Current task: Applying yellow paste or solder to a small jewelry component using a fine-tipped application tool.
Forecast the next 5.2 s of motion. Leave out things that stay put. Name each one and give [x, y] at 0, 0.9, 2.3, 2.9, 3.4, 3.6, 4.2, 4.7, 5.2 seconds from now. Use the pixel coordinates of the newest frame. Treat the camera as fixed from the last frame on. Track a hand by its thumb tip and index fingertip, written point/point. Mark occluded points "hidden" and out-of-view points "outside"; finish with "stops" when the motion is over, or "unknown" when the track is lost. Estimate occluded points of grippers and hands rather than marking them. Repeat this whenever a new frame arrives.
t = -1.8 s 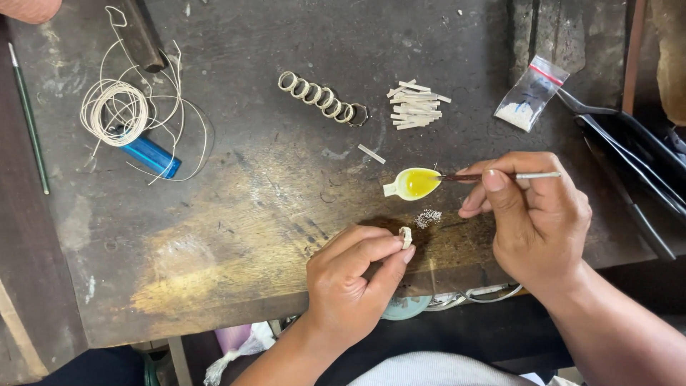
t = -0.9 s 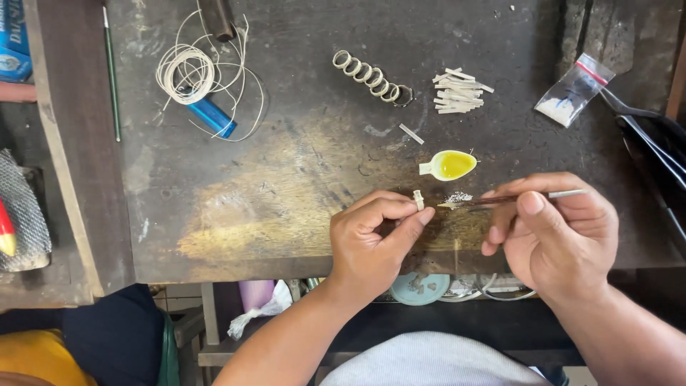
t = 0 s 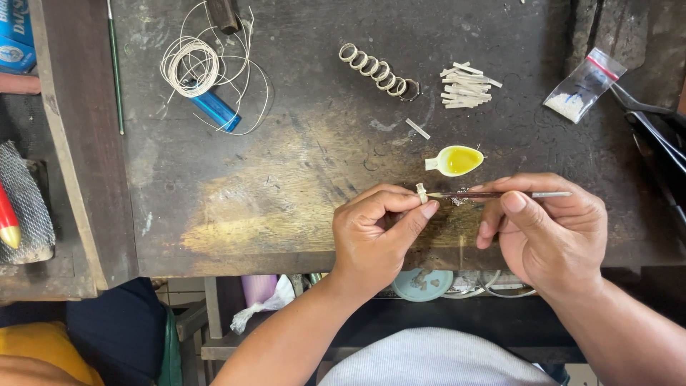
small silver ring: [422, 193] [454, 228] [454, 212] [454, 210] [445, 206] [443, 206] [441, 206] [442, 207] [449, 208]
fine-tipped brown brush: [497, 194] [523, 198] [540, 171] [532, 174] [536, 185] [523, 194] [518, 193] [523, 193] [524, 191]
left hand: [433, 207]/[426, 209] [444, 221]/[456, 217] [448, 217]/[449, 214] [447, 214]/[448, 213] [448, 214]/[443, 217] [447, 215]/[441, 217] [443, 213]/[441, 217] [446, 214]/[442, 218] [449, 216]/[444, 214]
right hand: [509, 198]/[494, 189] [530, 184]/[517, 195] [532, 159]/[528, 169] [521, 165]/[520, 169] [538, 181]/[539, 195] [528, 194]/[520, 198] [521, 193]/[513, 190] [527, 192]/[523, 190] [531, 187]/[518, 189]

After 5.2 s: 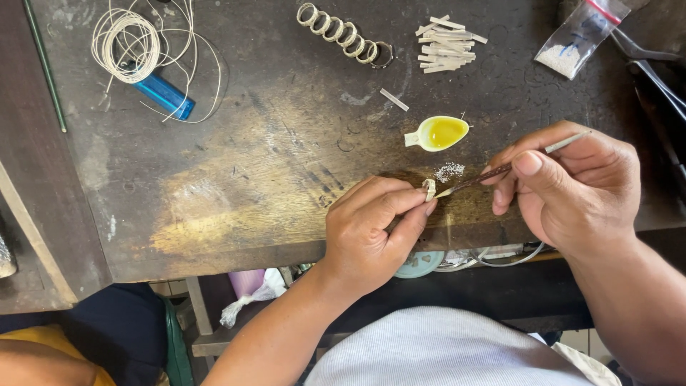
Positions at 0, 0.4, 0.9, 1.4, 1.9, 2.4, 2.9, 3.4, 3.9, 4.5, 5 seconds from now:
small silver ring: [430, 190] [430, 190] [430, 190] [422, 189] [397, 184] [397, 176] [402, 180] [418, 191] [424, 196] [423, 203] [419, 199]
fine-tipped brown brush: [512, 165] [515, 163] [519, 162] [542, 135] [535, 141] [530, 141] [528, 142] [521, 148] [522, 149] [526, 128] [527, 127]
left hand: [431, 199]/[425, 197] [432, 200]/[428, 197] [433, 199]/[427, 198] [418, 197]/[417, 190] [397, 200]/[393, 188] [394, 194]/[392, 182] [401, 197]/[396, 185] [412, 198]/[412, 188] [418, 200]/[420, 190] [417, 200]/[418, 191] [412, 198]/[414, 191]
right hand: [519, 161]/[506, 162] [522, 161]/[512, 158] [529, 159]/[515, 160] [553, 127]/[545, 137] [543, 131]/[537, 141] [539, 131]/[531, 139] [538, 132]/[531, 142] [525, 142]/[520, 143] [522, 143]/[519, 143] [526, 117]/[522, 123] [526, 114]/[522, 123]

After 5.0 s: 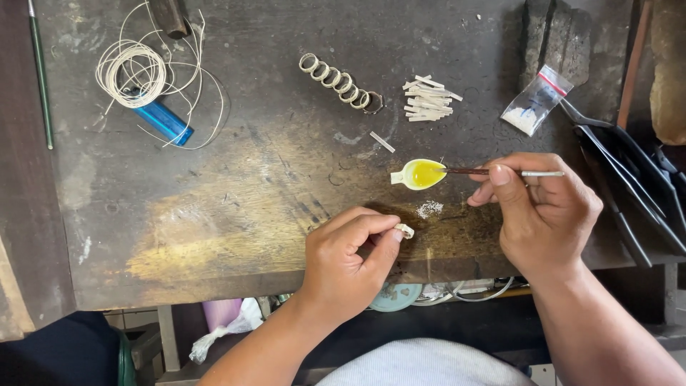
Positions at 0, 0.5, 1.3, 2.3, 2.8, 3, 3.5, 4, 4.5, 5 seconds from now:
small silver ring: [404, 231] [403, 227] [403, 219] stops
fine-tipped brown brush: [497, 172] [494, 173] [515, 184] [478, 216] [480, 217] [482, 219] [478, 219] [491, 215] [492, 188] [492, 189]
left hand: [398, 229]/[399, 223] [396, 224]/[400, 221] [396, 217]/[397, 224] [394, 216]/[392, 232] [392, 216]/[391, 232] [393, 217]/[391, 233] [394, 216]/[390, 234] [394, 214]/[393, 230] [393, 212]/[399, 198] [395, 212]/[400, 200]
right hand: [496, 161]/[493, 168] [491, 163]/[489, 168] [513, 177]/[508, 178] [475, 215]/[469, 211] [478, 213]/[474, 210] [479, 216]/[475, 213] [475, 218]/[470, 214] [491, 211]/[484, 210] [487, 179]/[484, 182] [487, 180]/[484, 183]

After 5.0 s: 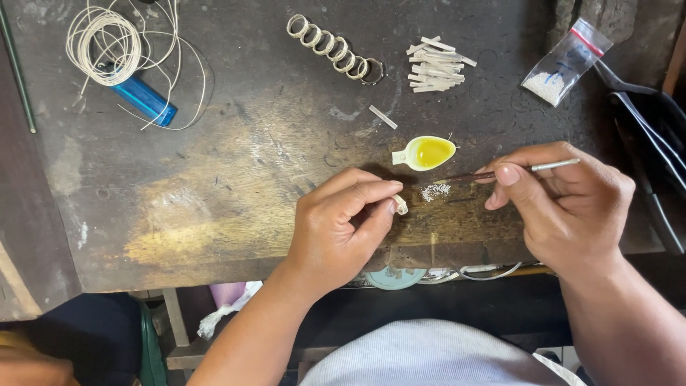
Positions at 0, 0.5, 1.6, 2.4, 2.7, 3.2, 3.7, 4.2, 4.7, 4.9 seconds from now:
fine-tipped brown brush: [506, 173] [488, 195] [481, 196] stops
right hand: [501, 163]/[497, 165] [491, 194]/[487, 194] [482, 198]/[478, 186] [484, 196]/[477, 188] [482, 198]/[478, 190] [484, 196]/[482, 189] [484, 210]/[482, 193] stops

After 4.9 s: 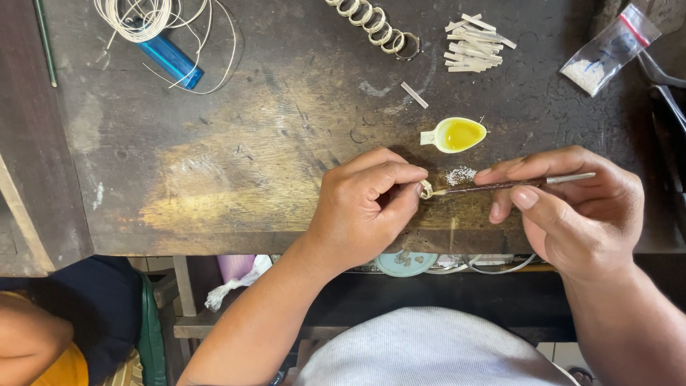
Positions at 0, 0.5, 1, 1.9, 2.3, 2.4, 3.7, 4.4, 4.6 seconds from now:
fine-tipped brown brush: [513, 184] [513, 183] [522, 179] [540, 153] [536, 155] [540, 156] [510, 179] stops
right hand: [514, 191]/[514, 178] [513, 189]/[514, 177] [524, 183]/[522, 170] [533, 146]/[533, 147] [529, 151]/[530, 149] [533, 151]/[534, 149] [515, 183]/[509, 173] stops

